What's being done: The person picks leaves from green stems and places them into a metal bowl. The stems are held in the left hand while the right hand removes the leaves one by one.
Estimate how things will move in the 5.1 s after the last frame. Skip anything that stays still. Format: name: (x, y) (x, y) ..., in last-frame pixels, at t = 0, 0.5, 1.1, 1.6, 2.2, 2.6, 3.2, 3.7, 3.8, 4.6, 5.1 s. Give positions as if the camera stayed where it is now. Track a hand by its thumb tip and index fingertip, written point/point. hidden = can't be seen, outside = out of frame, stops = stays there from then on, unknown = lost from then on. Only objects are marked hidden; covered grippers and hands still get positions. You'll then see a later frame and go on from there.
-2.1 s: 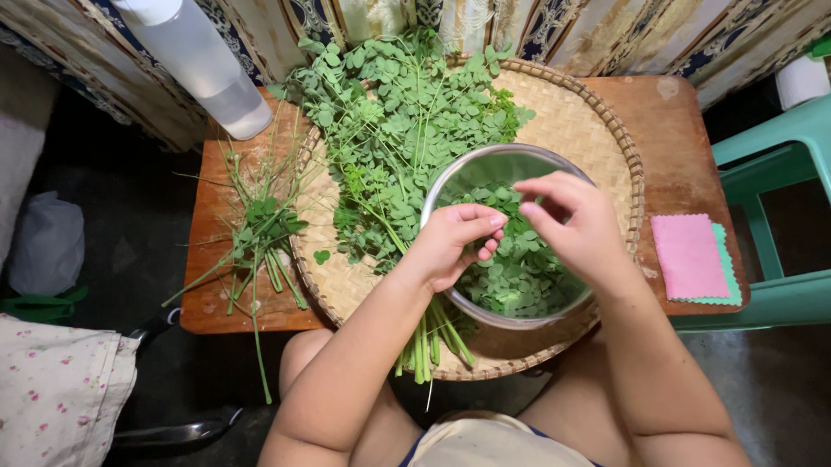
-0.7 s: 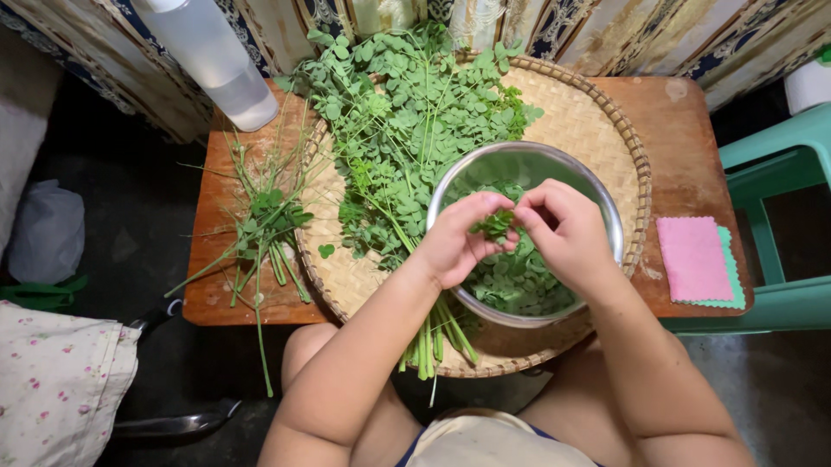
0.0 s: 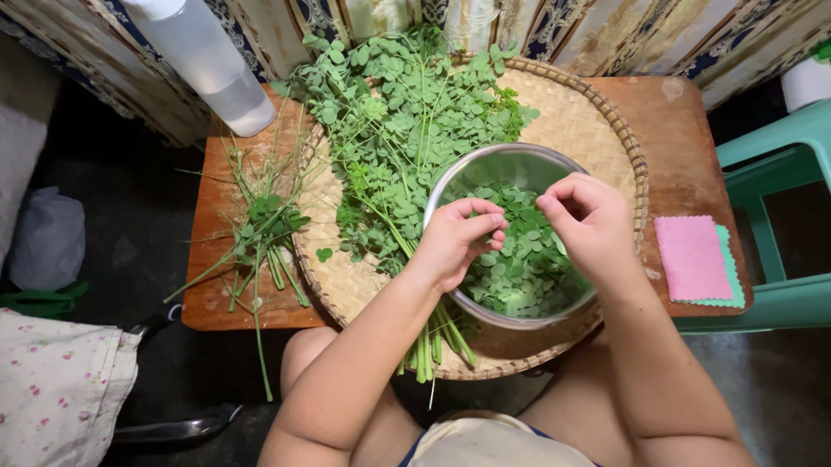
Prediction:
small green leafy sprig: (496, 227) (505, 223) (499, 220) (483, 216) (484, 233) (498, 226) (511, 215) (498, 218) (502, 218) (511, 225) (508, 222)
left hand: (497, 215)/(498, 212) (502, 215)/(508, 220) (493, 209)/(500, 214) (466, 190)/(493, 177) (465, 182)/(506, 182) (492, 207)/(514, 203) (496, 212)/(497, 209) (487, 201)/(501, 196) (485, 199)/(504, 192) (507, 228)/(505, 222) (504, 228)/(503, 218)
right hand: (542, 201)/(546, 205) (519, 214)/(527, 217) (518, 212)/(512, 211) (522, 267)/(517, 268) (493, 239)/(490, 218) (518, 219)/(513, 210) (521, 216)/(520, 203) (519, 226)/(522, 217) (521, 230)/(521, 226) (519, 217)/(524, 219) (549, 203)/(552, 203)

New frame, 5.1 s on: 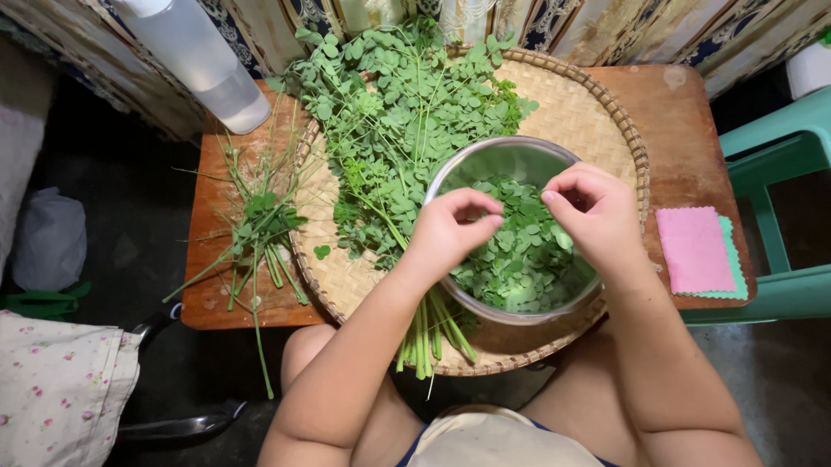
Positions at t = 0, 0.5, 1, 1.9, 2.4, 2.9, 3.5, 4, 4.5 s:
left hand: (500, 223)/(499, 213) (503, 227)/(502, 225) (502, 233)/(503, 232) (392, 207)/(366, 218) (513, 230)/(502, 228) (499, 218)/(498, 216) (491, 215)/(487, 213) (497, 221)/(494, 217) (411, 203)/(402, 203)
right hand: (546, 196)/(548, 196) (523, 216)/(527, 217) (513, 224)/(515, 225) (542, 275)/(540, 274) (513, 225)/(517, 224) (507, 214)/(513, 205) (537, 191)/(541, 190) (506, 220)/(510, 213) (507, 294)/(472, 237)

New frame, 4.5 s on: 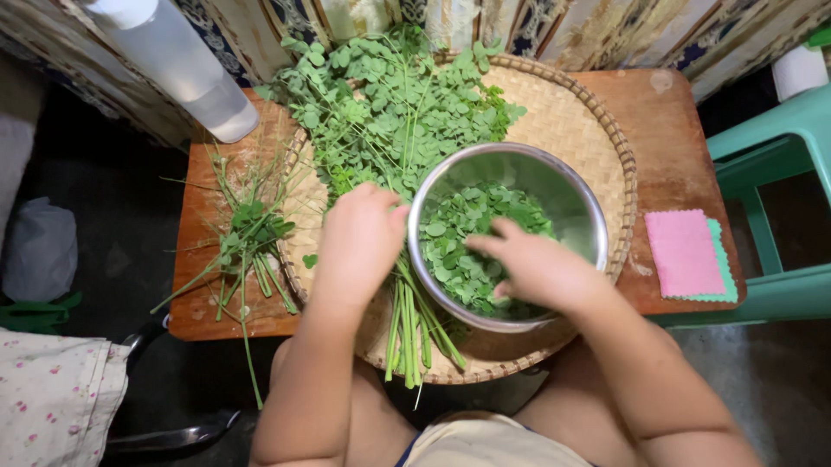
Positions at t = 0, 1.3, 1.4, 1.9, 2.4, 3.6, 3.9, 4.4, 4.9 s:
small green leafy sprig: hidden hidden hidden (493, 211) (498, 211) (497, 237) (495, 231) (498, 231) hidden
left hand: (405, 208)/(396, 209) (426, 185)/(443, 179) (430, 185)/(446, 179) (483, 217)/(486, 208) (495, 227)/(492, 218) (417, 229)/(412, 211) (489, 237)/(488, 223) (488, 233)/(480, 228) (393, 186)/(390, 200)
right hand: (502, 299)/(467, 241) (458, 271)/(456, 267) (459, 261)/(465, 261) (502, 226)/(500, 219) (507, 220)/(509, 221) (502, 241)/(503, 239) (503, 237)/(502, 236) (507, 237)/(508, 237) (538, 246)/(526, 210)

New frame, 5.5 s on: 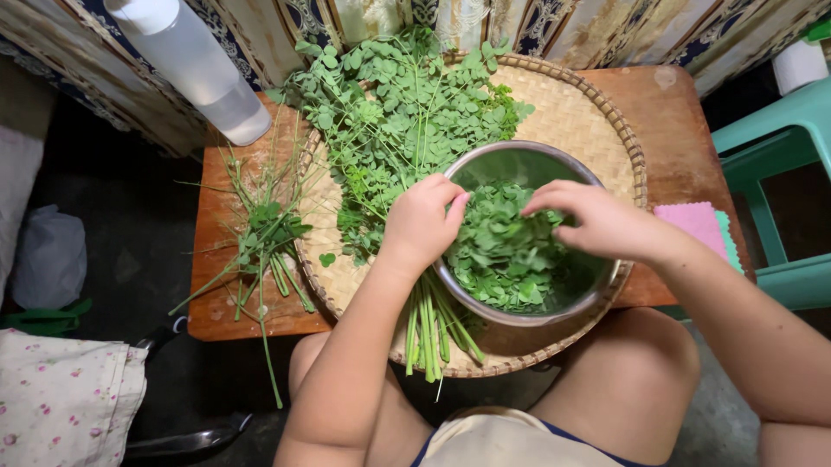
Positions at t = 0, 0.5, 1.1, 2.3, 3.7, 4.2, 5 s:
small green leafy sprig: hidden hidden (476, 222) (508, 197) (504, 202) (553, 176) (519, 216)
left hand: (466, 197)/(461, 200) (463, 195)/(460, 198) (461, 184)/(472, 181) (501, 216)/(492, 167) (501, 212)/(498, 203) (494, 208)/(494, 203) (517, 227)/(515, 220)
right hand: (560, 235)/(525, 215) (513, 255)/(503, 248) (492, 229)/(491, 224) (498, 226)/(502, 226) (512, 206)/(512, 204) (563, 181)/(563, 177) (527, 220)/(529, 220)

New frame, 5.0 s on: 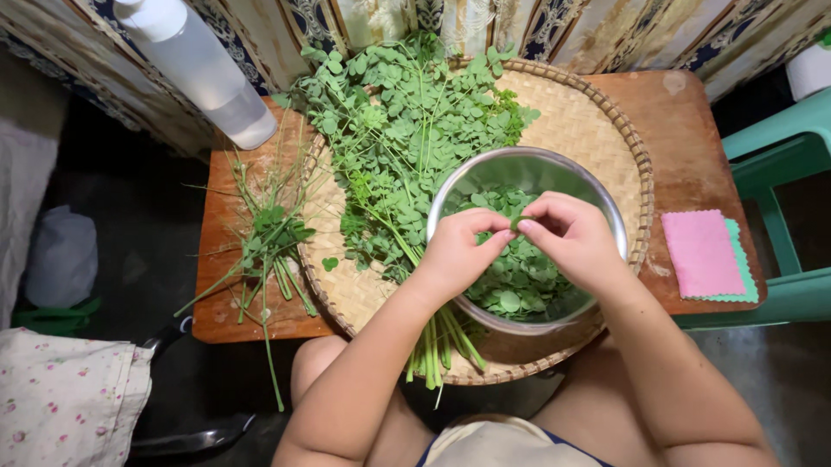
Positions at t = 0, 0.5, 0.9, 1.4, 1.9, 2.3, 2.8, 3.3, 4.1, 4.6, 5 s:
left hand: (513, 236)/(511, 228) (392, 210)/(388, 208) (453, 213)/(459, 206) (491, 231)/(494, 226) (489, 226)/(490, 221) (501, 235)/(502, 226) (412, 243)/(392, 245) (456, 207)/(453, 218) (451, 207)/(461, 199) (501, 235)/(502, 206) (393, 242)/(386, 251)
right hand: (523, 228)/(526, 228) (534, 257)/(526, 237) (498, 274)/(499, 268) (506, 224)/(508, 223) (543, 206)/(544, 206) (516, 227)/(517, 227) (511, 296)/(495, 251) (548, 246)/(495, 241) (541, 246)/(536, 244) (519, 225)/(515, 222) (545, 216)/(531, 211)

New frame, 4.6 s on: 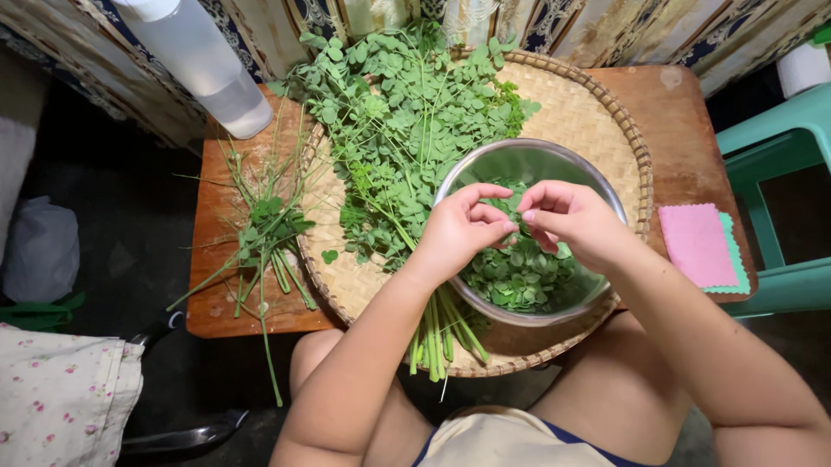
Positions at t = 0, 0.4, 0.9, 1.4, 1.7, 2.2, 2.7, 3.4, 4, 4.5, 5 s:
left hand: (509, 225)/(509, 196) (399, 232)/(391, 242) (443, 181)/(439, 181) (466, 193)/(463, 195) (465, 194)/(462, 195) (466, 197)/(463, 197) (506, 237)/(508, 212) (508, 231)/(507, 222) (410, 180)/(405, 191) (424, 188)/(414, 192) (430, 179)/(424, 182)
right hand: (527, 216)/(522, 212) (551, 208)/(537, 203) (556, 256)/(529, 245) (521, 283)/(520, 261) (518, 258)/(512, 246) (522, 263)/(506, 254) (511, 244)/(515, 236) (518, 236)/(518, 235) (544, 224)/(549, 218) (526, 282)/(508, 269) (573, 252)/(548, 251)

